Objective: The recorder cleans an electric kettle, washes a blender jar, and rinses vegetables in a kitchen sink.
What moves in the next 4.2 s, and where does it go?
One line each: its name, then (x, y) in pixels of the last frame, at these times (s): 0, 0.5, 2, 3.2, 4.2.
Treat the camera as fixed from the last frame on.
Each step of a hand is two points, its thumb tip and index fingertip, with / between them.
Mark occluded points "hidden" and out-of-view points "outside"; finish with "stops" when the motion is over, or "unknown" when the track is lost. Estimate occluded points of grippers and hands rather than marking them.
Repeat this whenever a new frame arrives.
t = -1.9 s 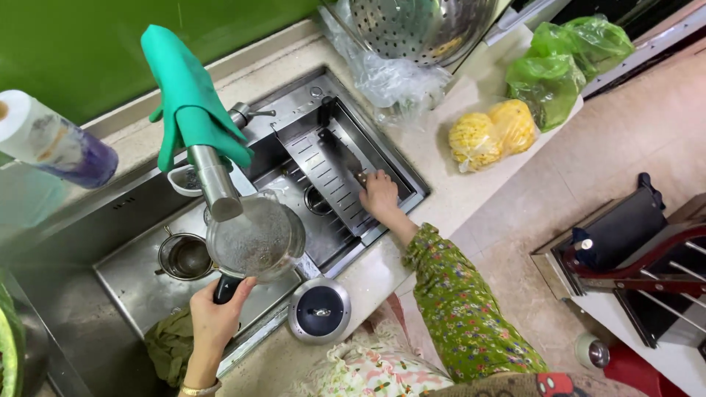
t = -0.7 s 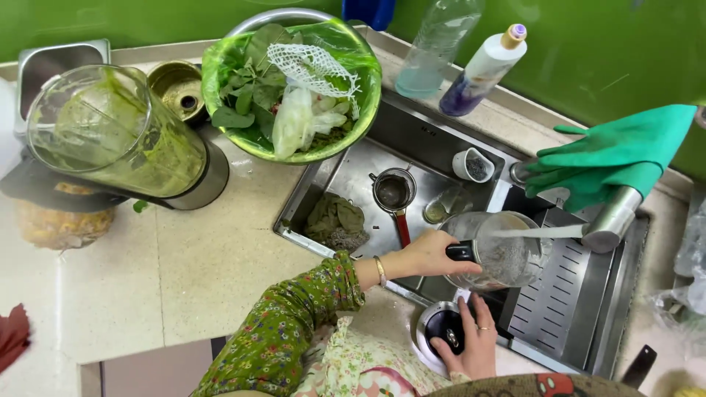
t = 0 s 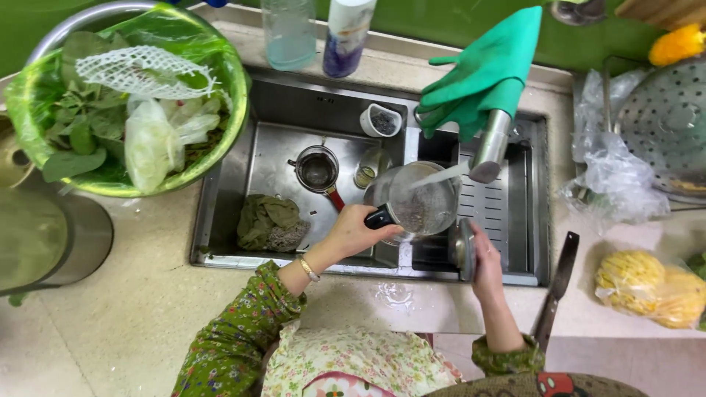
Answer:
round black and steel kettle lid: (463, 249) (472, 166) (458, 150) stops
right hand: (477, 238)/(467, 223) (476, 158)/(494, 140) (461, 144)/(488, 115) stops

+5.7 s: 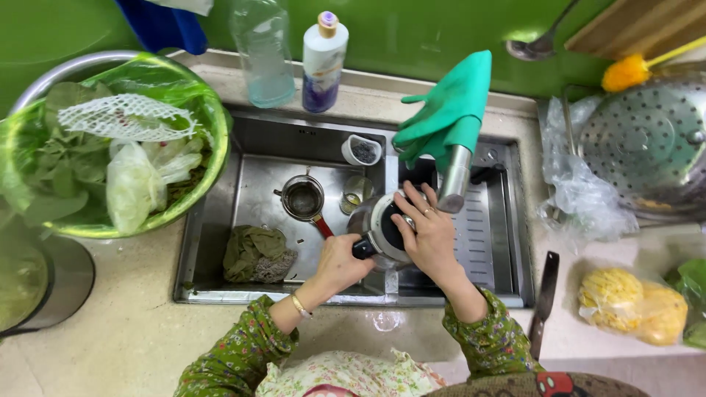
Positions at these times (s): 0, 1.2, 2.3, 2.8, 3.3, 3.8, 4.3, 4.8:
glass electric kettle with black handle: (386, 232) (384, 240) outside outside outside outside outside outside
round black and steel kettle lid: (397, 226) (395, 231) hidden outside outside outside outside outside
left hand: (374, 257)/(368, 248) (360, 264)/(356, 254) unknown
right hand: (396, 218)/(397, 197) (442, 206)/(431, 190) unknown

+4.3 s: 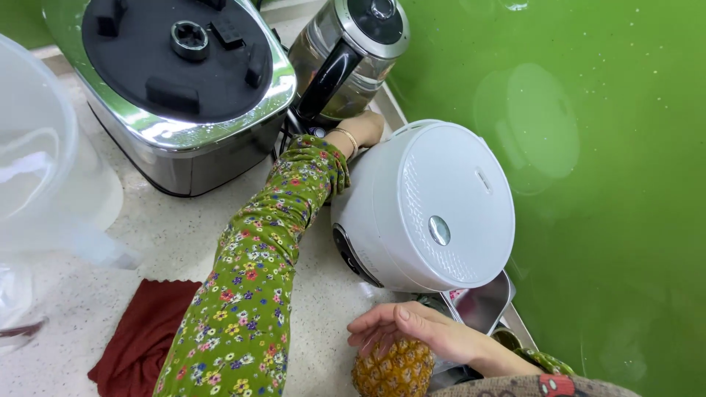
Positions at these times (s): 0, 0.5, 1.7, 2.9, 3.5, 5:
left hand: (374, 135)/(374, 132) (370, 137)/(374, 128) outside outside outside outside
right hand: (401, 309)/(354, 330) (450, 292)/(389, 302) outside outside outside outside

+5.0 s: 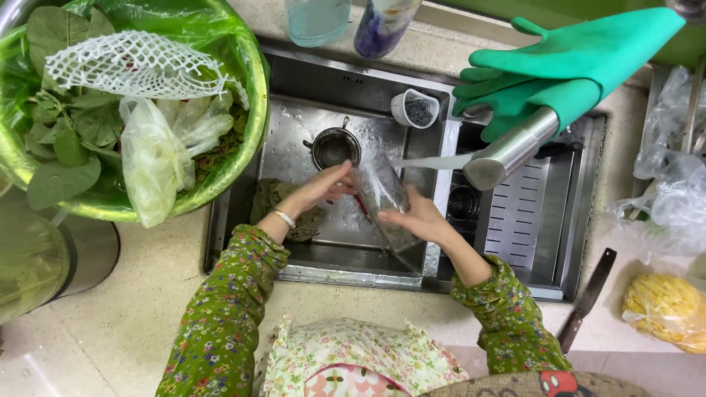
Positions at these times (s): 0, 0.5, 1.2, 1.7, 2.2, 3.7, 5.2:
clear drinking glass: (384, 198) (399, 175) (403, 169) (414, 173) (614, 181) (569, 162) (569, 162)
mesh strainer with red handle: (335, 152) (339, 155) (355, 161) (371, 173) (358, 171) (407, 158) (390, 171)
left hand: (348, 168)/(354, 171) (370, 211)/(369, 188) (358, 203)/(358, 194) (368, 193)/(366, 197) (348, 191)/(341, 194) (411, 199)/(379, 132) outside
right hand: (382, 215)/(404, 185) (384, 209)/(408, 171) (383, 195)/(421, 146) (445, 197)/(423, 165) (566, 184)/(572, 152) (430, 157)/(422, 149) (406, 183)/(413, 157)

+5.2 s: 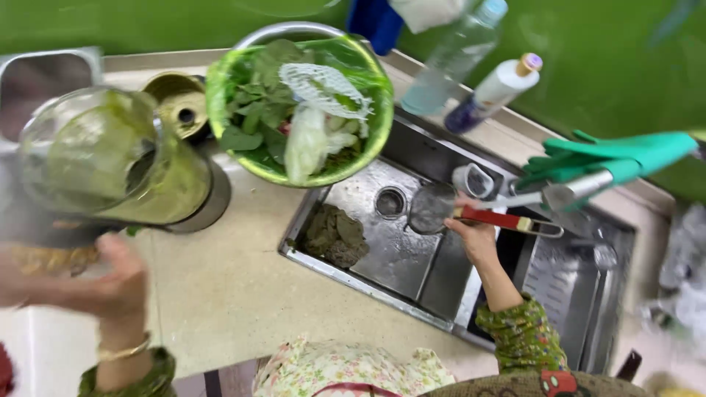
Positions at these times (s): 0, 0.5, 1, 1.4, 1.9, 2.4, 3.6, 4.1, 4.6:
mesh strainer with red handle: (437, 210) (473, 188) (579, 268) (623, 333) outside outside stops
glass blender jar with black handle: (121, 163) (265, 199) (380, 227) (456, 246) (463, 232) (460, 234) (443, 232) (459, 217) (401, 225)
right hand: (446, 225)/(456, 206) (461, 207)/(479, 190) (536, 244)/(559, 240) (633, 298)/(643, 304) outside (634, 217)/(633, 211) (481, 227)/(477, 220) (491, 214)/(490, 193) (425, 237)/(414, 233)

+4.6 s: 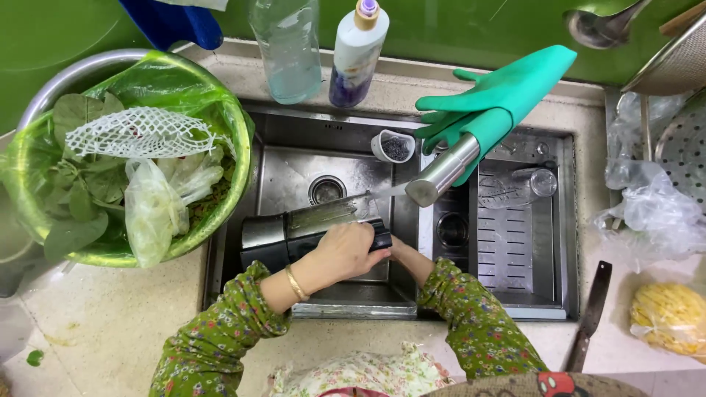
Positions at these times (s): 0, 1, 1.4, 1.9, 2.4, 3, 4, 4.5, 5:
glass blender jar with black handle: (320, 232) (334, 231) (345, 222) (356, 221) (342, 220) (356, 223) (318, 239) (331, 235) (351, 220)
left hand: (387, 252)/(364, 240) (357, 207)/(335, 211) (348, 197)/(350, 204) (361, 248)/(346, 236) (336, 258)/(319, 248) (329, 274)/(320, 258) (388, 262)/(392, 254) (366, 223)/(353, 202) (363, 202)/(347, 199)
right hand: (359, 227)/(349, 225) (381, 174)/(354, 197) (365, 181)/(339, 200) (386, 188)/(382, 184) (388, 209)/(382, 197) (398, 222)/(391, 179) (360, 232)/(358, 232) (383, 175)/(352, 190) (372, 216)/(380, 197)

